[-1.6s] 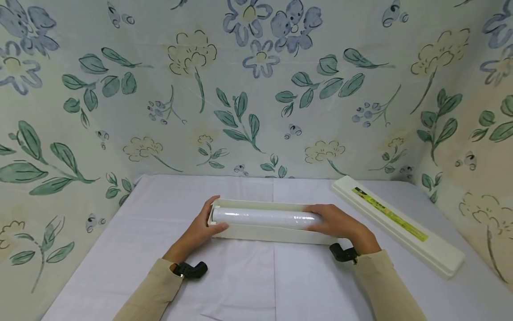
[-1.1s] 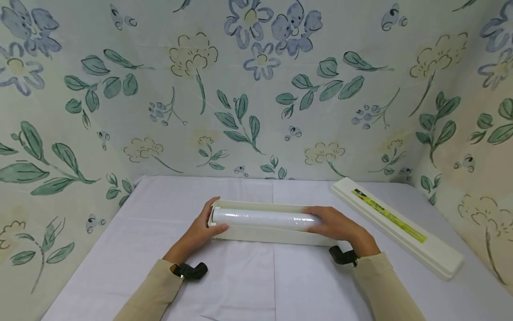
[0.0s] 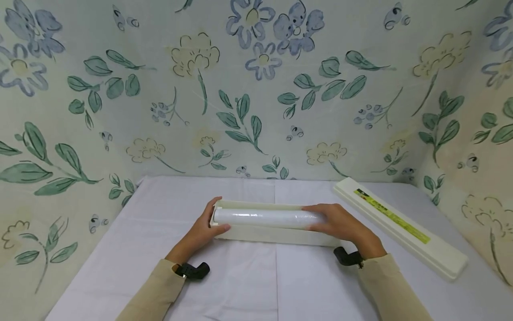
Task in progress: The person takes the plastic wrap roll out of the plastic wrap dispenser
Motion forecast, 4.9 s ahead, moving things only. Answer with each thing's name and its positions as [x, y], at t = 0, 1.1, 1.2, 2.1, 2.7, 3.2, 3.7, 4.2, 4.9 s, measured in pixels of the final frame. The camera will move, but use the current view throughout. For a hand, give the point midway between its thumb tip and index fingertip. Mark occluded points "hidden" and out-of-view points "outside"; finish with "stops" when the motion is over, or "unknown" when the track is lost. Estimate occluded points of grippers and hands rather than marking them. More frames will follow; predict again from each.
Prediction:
plastic wrap roll: [272, 218] [274, 216] [275, 215] [285, 213] [292, 211] [298, 207] [304, 204] [311, 198] [320, 196]
right hand: [308, 221] [310, 216] [310, 216] [320, 213] [328, 212] [336, 210] [342, 208] [350, 206] [357, 203]

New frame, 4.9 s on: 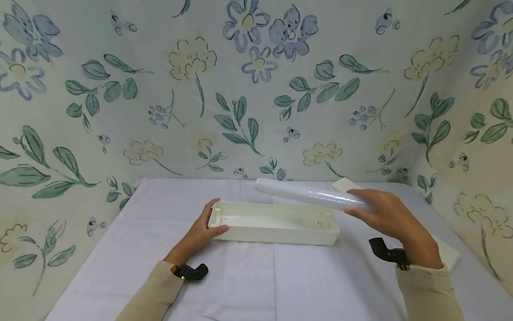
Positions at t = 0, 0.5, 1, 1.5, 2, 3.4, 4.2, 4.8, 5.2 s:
plastic wrap roll: [316, 196] [320, 193] [323, 194] [327, 196] [330, 196] [338, 197] [344, 197] stops
right hand: [352, 202] [357, 201] [359, 202] [362, 203] [365, 204] [373, 206] [378, 206] [380, 208] [381, 210]

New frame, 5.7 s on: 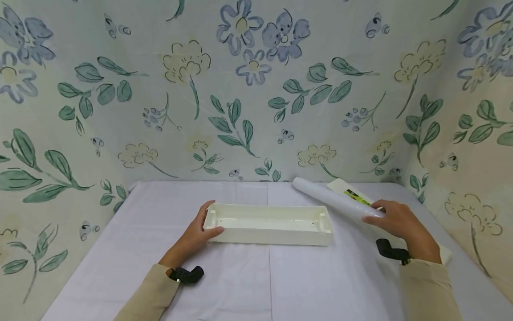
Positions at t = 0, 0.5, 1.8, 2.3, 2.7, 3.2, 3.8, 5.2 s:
right hand: [373, 216] [372, 220] [369, 228] [368, 229] [367, 231] [367, 231] [365, 228] [358, 218]

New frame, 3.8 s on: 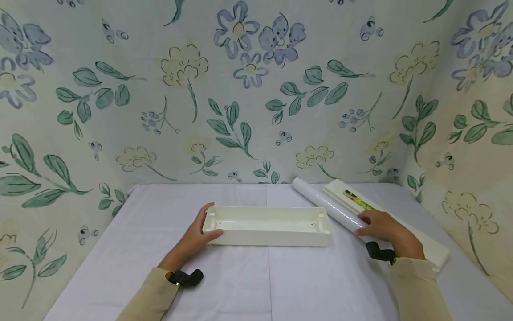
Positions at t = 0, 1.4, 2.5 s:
left hand: [221, 217] [221, 216] [215, 208]
right hand: [363, 228] [356, 218] [348, 210]

